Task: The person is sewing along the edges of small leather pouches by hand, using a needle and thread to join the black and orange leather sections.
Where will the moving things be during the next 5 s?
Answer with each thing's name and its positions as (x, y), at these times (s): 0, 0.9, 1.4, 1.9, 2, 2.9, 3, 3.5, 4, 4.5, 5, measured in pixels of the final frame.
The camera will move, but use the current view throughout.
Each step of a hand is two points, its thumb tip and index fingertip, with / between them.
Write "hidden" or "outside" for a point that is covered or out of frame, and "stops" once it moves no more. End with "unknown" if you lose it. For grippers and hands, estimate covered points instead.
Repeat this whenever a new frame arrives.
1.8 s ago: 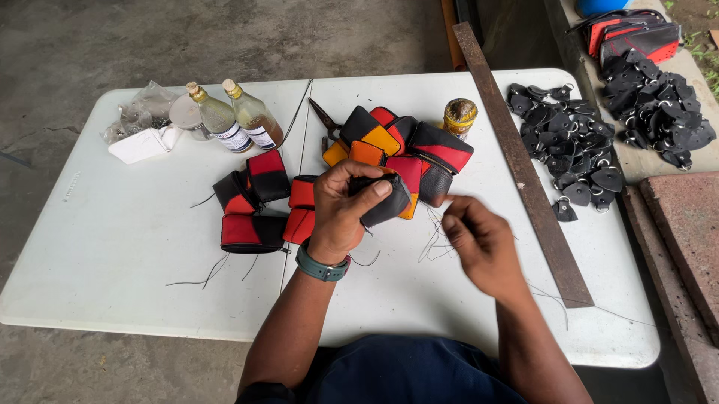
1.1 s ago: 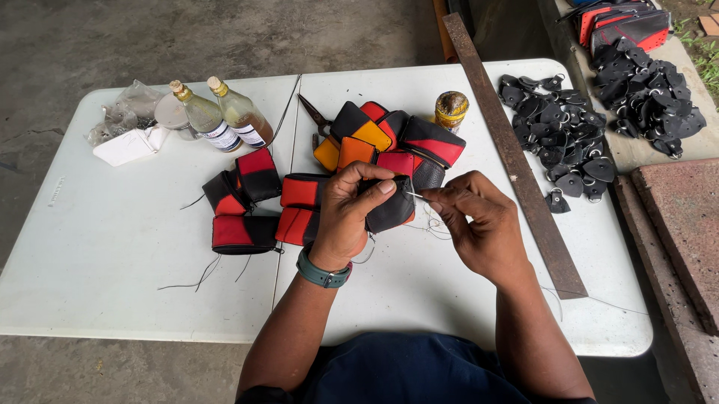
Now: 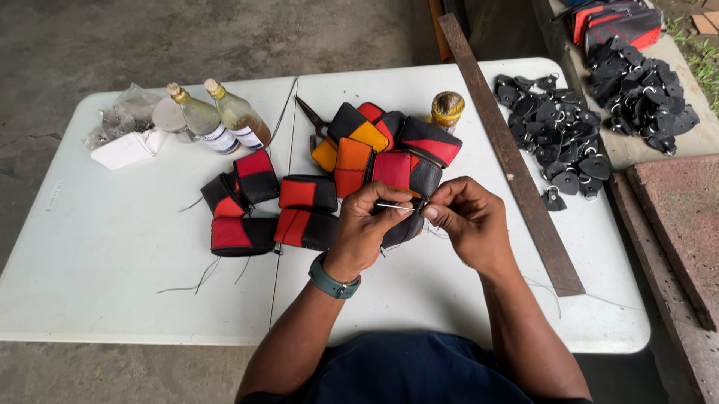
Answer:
black and orange leather pouch: (401, 221) (389, 190) (341, 181) (358, 178) (364, 182) (297, 161) (319, 171) (326, 176) (330, 180) (370, 191) (378, 188)
sewing needle with dark thread: (394, 206) hidden hidden hidden hidden hidden hidden hidden hidden hidden (381, 221)
left hand: (405, 206)/(404, 201) (407, 217)/(413, 204) (351, 176)/(349, 167) (369, 176)/(364, 160) (375, 179)/(371, 165) (303, 152)/(295, 140) (314, 158)/(307, 144) (348, 176)/(343, 165) (361, 190)/(360, 179) (362, 193)/(355, 173) (363, 210)/(352, 194)
right hand: (426, 208)/(433, 196) (392, 230)/(387, 224) (480, 229)/(488, 206) (409, 219)/(417, 208) (387, 204)/(398, 188) (513, 205)/(517, 185) (475, 204)/(487, 178) (364, 195)/(369, 196) (384, 238)/(367, 228) (446, 234)/(428, 190) (388, 242)/(377, 225)

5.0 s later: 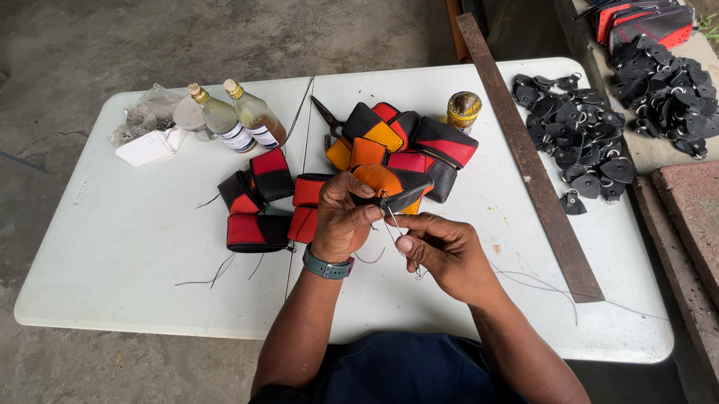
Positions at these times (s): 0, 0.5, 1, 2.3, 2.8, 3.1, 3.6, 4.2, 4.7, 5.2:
black and orange leather pouch: (392, 189) (390, 190) (397, 186) (394, 208) (386, 190) (387, 190) (338, 159) (370, 174) (377, 172) (369, 165)
sewing needle with dark thread: (394, 221) (400, 225) (399, 231) (420, 227) (431, 220) (438, 216) (452, 207) (457, 211) hidden hidden
left hand: (376, 210)/(366, 194) (382, 219)/(373, 203) (390, 234)/(386, 223) (392, 210)/(396, 196) (409, 214)/(412, 199) (408, 220)/(412, 205) (371, 181)/(369, 178) (413, 214)/(391, 188) (415, 202)/(400, 186) (406, 197)/(393, 188)
right hand: (401, 243)/(390, 225) (409, 238)/(396, 227) (406, 243)/(405, 236) (423, 231)/(421, 206) (413, 229)/(408, 215) (404, 231)/(401, 227) (467, 207)/(458, 202) (469, 200)/(460, 200) (501, 210)/(517, 172) (479, 232)/(525, 153)

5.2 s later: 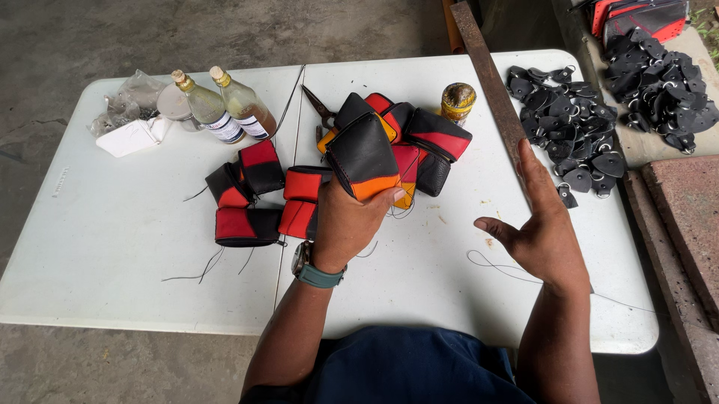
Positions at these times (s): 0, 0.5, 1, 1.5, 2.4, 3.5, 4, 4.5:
black and orange leather pouch: (363, 158) (380, 174) (268, 146) (319, 154) (310, 143) (354, 163) (372, 185) (377, 186)
sewing needle with dark thread: hidden hidden (664, 186) (578, 245) (377, 384) hidden (411, 235) (405, 226)
left hand: (401, 191)/(387, 182) (415, 211)/(404, 185) (309, 166)/(306, 157) (355, 180)/(350, 168) (336, 163)/(329, 151) (386, 213)/(379, 176) (379, 233)/(380, 172) (390, 232)/(392, 185)
right hand: (474, 227)/(522, 146) (428, 194)/(426, 194) (654, 188)/(658, 193) (373, 212)/(385, 178) (375, 364)/(358, 359) (419, 229)/(410, 235) (428, 237)/(414, 220) (432, 242)/(411, 224)

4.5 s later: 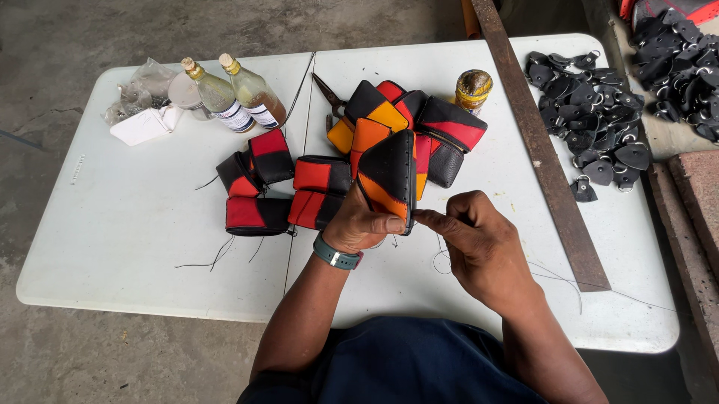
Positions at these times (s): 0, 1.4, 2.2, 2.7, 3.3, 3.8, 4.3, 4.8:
black and orange leather pouch: (388, 180) (409, 174) (334, 145) (322, 144) (328, 145) (318, 143) (343, 151) (355, 156)
sewing needle with dark thread: (416, 221) (433, 219) (504, 196) hidden hidden hidden hidden hidden
left hand: (400, 227)/(403, 179) (433, 218)/(425, 180) (367, 176)/(351, 158) (358, 173)/(337, 150) (370, 190)/(356, 164) (362, 187)/(348, 160) (377, 198)/(368, 163) (378, 189)/(371, 160)
right hand: (443, 238)/(421, 218) (413, 237)/(417, 237) (529, 185)/(527, 183) (661, 196)/(652, 198) (474, 221)/(482, 200) (430, 200)/(430, 200) (401, 212)/(397, 197) (394, 268)/(383, 272)

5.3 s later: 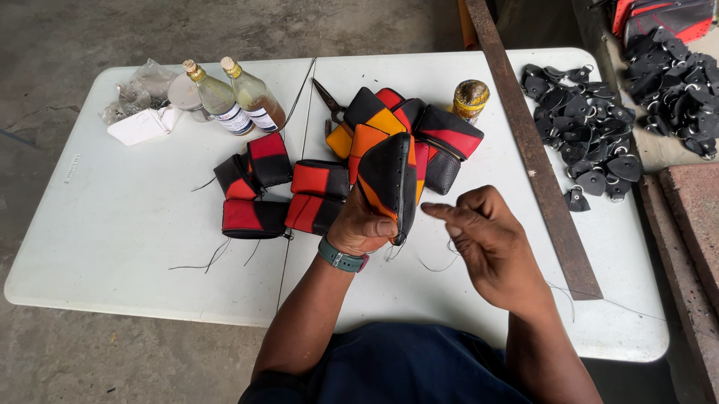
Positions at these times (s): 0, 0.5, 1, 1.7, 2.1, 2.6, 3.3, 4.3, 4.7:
black and orange leather pouch: (388, 183) (390, 186) (395, 190) (409, 184) (390, 177) (326, 158) (307, 143) (347, 161) (349, 166)
sewing needle with dark thread: hidden (416, 219) (413, 224) hidden hidden hidden (534, 175) hidden hidden
left hand: (394, 231)/(397, 163) (399, 225)/(404, 176) (406, 234)/(411, 193) (429, 235)/(426, 194) (415, 214)/(405, 181) (364, 204)/(351, 176) (351, 187)/(337, 160) (364, 187)/(356, 160) (368, 190)/(361, 167)
right hand: (449, 230)/(434, 211) (435, 237)/(419, 219) (425, 232)/(422, 228) (405, 237)/(407, 234) (445, 266)/(445, 251) (545, 201)/(547, 188) (535, 177)/(532, 189) (401, 236)/(392, 199) (402, 232)/(402, 188)

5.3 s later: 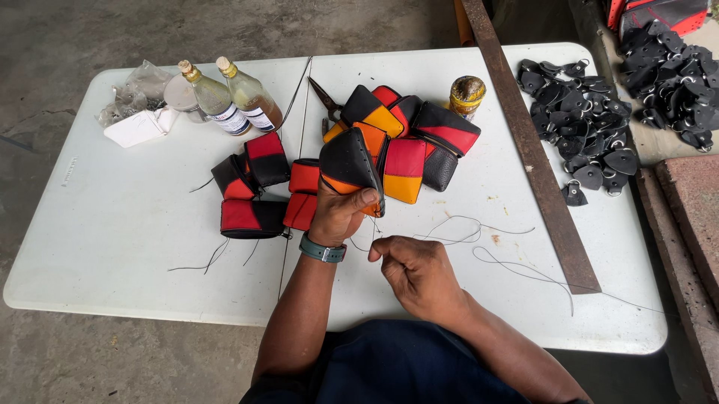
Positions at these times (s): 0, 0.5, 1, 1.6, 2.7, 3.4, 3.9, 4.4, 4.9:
black and orange leather pouch: (352, 169) (364, 181) (371, 188) (387, 189) (397, 198) (360, 165) (318, 155) (348, 164) (338, 154)
sewing needle with dark thread: hidden hidden hidden hidden (423, 231) (516, 202) (589, 180) (394, 203) hidden
left hand: (372, 193)/(363, 166) (384, 212)/(376, 168) (384, 222)/(383, 167) (403, 223)/(402, 174) (420, 229)/(418, 187) (388, 198)/(381, 186) (356, 187)/(343, 163) (382, 199)/(376, 185) (353, 173)/(344, 148)
right hand: (389, 257)/(376, 256) (412, 257)/(406, 264) (424, 227)/(410, 218) (428, 229)/(418, 214) (428, 223)/(433, 200) (472, 245)/(466, 235) (582, 185)/(586, 177) (395, 215)/(399, 215) (380, 295)/(369, 295)

